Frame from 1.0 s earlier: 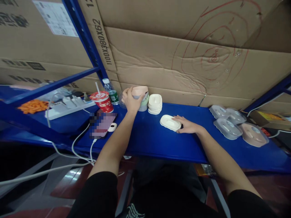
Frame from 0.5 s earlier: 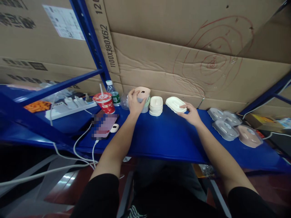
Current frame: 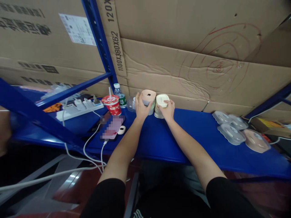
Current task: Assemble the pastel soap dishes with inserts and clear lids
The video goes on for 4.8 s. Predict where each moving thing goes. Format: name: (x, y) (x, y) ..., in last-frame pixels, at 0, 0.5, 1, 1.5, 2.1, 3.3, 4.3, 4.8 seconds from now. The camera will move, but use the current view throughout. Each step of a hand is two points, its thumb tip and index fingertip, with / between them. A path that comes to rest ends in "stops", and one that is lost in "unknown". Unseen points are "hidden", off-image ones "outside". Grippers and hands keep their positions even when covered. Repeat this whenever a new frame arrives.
gray soap dish base: (231, 135) (231, 135) (237, 134) (213, 130) (175, 125) (176, 126) (177, 122) (181, 120)
clear soap dish lid: (231, 133) (231, 133) (222, 130) (213, 128) (176, 122) (126, 90) (136, 102) (136, 102)
left hand: (151, 102)/(142, 93) (151, 103)/(141, 94) (153, 102)/(142, 93) (163, 109)/(157, 100) (175, 128)/(174, 118) (124, 95)/(122, 90) (171, 121)/(170, 113) (174, 123)/(175, 116)
right hand: (159, 106)/(164, 102) (160, 108)/(170, 100) (217, 122)/(227, 117) (207, 132)/(210, 125) (176, 130)/(178, 118) (187, 122)/(187, 115) (179, 130)/(181, 118) (192, 122)/(186, 120)

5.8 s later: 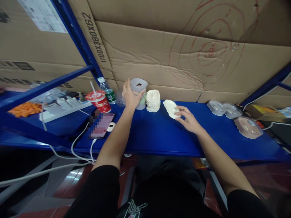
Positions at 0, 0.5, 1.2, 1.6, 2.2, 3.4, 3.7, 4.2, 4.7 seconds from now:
cream drain insert: (171, 109) (154, 91) (154, 94) stops
gray soap dish base: (216, 108) (216, 108) (216, 108) (207, 108) (181, 116) (180, 116) (179, 116) (176, 116) (174, 117)
clear soap dish lid: (216, 107) (216, 107) (216, 107) (206, 106) (182, 113) (124, 97) stops
left hand: (143, 92)/(130, 79) (144, 95)/(132, 84) (148, 96)/(138, 85) (154, 101)/(147, 90) (159, 104)/(158, 98) (122, 90)/(115, 89) (123, 89)/(121, 86) (170, 121)/(168, 105) (168, 122)/(167, 107)
right hand: (175, 118)/(174, 116) (153, 100)/(152, 99) (197, 109)/(200, 102) (200, 109)/(206, 106) (181, 117)/(180, 108) (184, 110)/(185, 106) (178, 122)/(179, 110) (178, 122)/(175, 111) (176, 122)/(174, 112)

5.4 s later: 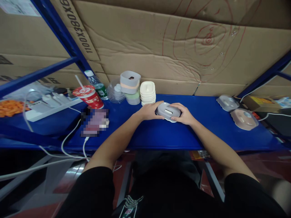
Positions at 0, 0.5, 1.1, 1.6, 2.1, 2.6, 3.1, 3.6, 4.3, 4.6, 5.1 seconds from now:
gray soap dish base: (169, 111) (170, 111) (169, 110) (167, 101) (157, 82) (128, 68) (132, 73) (131, 74) stops
cream drain insert: hidden hidden hidden (170, 109) (173, 98) (176, 96) (176, 98) (175, 99) (158, 84) (147, 85) (147, 84)
left hand: (164, 119)/(163, 102) (164, 119)/(164, 102) (162, 118)/(162, 107) (163, 111)/(158, 100) (153, 95)/(143, 82) (132, 78)/(119, 69) (134, 79)/(125, 71) (138, 80)/(126, 72) (138, 88)/(122, 77) (139, 89)/(124, 78) (144, 91)/(134, 82)
right hand: (170, 119)/(169, 107) (172, 116)/(172, 102) (172, 115)/(176, 96) (176, 109)/(175, 103) (178, 106)/(179, 106) (178, 106)/(178, 106) (177, 106)/(177, 107) (177, 107)/(176, 109) (165, 94)/(161, 94) (157, 92)/(153, 93) (174, 93)/(170, 87)

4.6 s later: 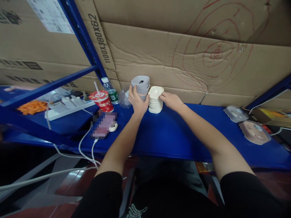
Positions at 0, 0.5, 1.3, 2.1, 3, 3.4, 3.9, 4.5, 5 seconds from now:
gray soap dish base: (236, 115) (236, 115) (206, 116) (175, 119) (174, 118) (175, 116) (176, 114) (166, 92) (141, 78)
clear soap dish lid: (236, 113) (236, 113) (205, 113) (166, 96) (126, 94) stops
left hand: (148, 96)/(135, 85) (153, 98)/(144, 89) (175, 123)/(176, 113) (152, 97)/(153, 94) (123, 88)/(123, 87) (171, 122)/(170, 108) (169, 119)/(169, 105) (162, 102)/(153, 83) (144, 85)/(129, 73)
right hand: (165, 100)/(161, 100) (181, 101)/(178, 95) (202, 117)/(207, 112) (182, 114)/(182, 101) (173, 127)/(173, 111) (175, 123)/(174, 110) (178, 118)/(177, 108) (184, 115)/(179, 107) (182, 124)/(177, 123)

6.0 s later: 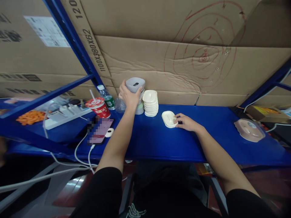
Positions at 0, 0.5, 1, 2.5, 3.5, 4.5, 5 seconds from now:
cream drain insert: (170, 119) (169, 101) (148, 94) stops
pink soap dish base: (249, 131) (249, 131) (249, 131) (179, 120) (169, 119) (161, 119) (167, 113)
clear soap dish lid: (250, 128) (250, 128) (250, 128) (178, 118) (134, 122) (125, 124) (125, 124)
cream drain insert: hidden hidden hidden hidden hidden (167, 126) (160, 124)
left hand: (140, 89)/(125, 80) (140, 97)/(126, 88) (144, 102)/(134, 94) (150, 106)/(144, 97) (135, 115)/(132, 118) (160, 127)/(161, 112) (152, 131)/(155, 121)
right hand: (176, 126)/(174, 125) (171, 110)/(171, 109) (154, 101)/(150, 98) (181, 124)/(180, 115) (169, 124)/(169, 113) (165, 126)/(165, 113) (170, 119)/(171, 107)

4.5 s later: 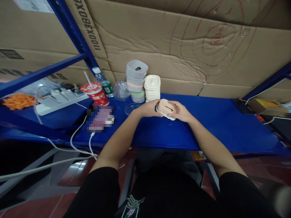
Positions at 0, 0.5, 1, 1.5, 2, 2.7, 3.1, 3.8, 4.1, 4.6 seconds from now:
pink soap dish base: (167, 108) (174, 101) (181, 99) (182, 107) (180, 117) (179, 117) (175, 114) (175, 115) (177, 114) (171, 111)
cream drain insert: (169, 116) (161, 114) (159, 113) (159, 112) (158, 112) (157, 113) (154, 112) (156, 113) (156, 114) (155, 116)
left hand: (161, 116)/(163, 101) (154, 120)/(157, 111) (152, 120)/(154, 109) (154, 120)/(153, 111) (152, 118)/(148, 113) (153, 116)/(148, 110) (153, 115)/(150, 106) (158, 121)/(158, 109) (156, 123)/(157, 109) (159, 124)/(162, 112)
right hand: (167, 116)/(167, 102) (173, 109)/(174, 97) (189, 93)/(175, 97) (182, 99)/(183, 99) (175, 109)/(174, 107) (177, 110)/(173, 111) (172, 109)/(171, 107) (178, 111)/(178, 108) (180, 109)/(181, 108) (176, 107)/(176, 107)

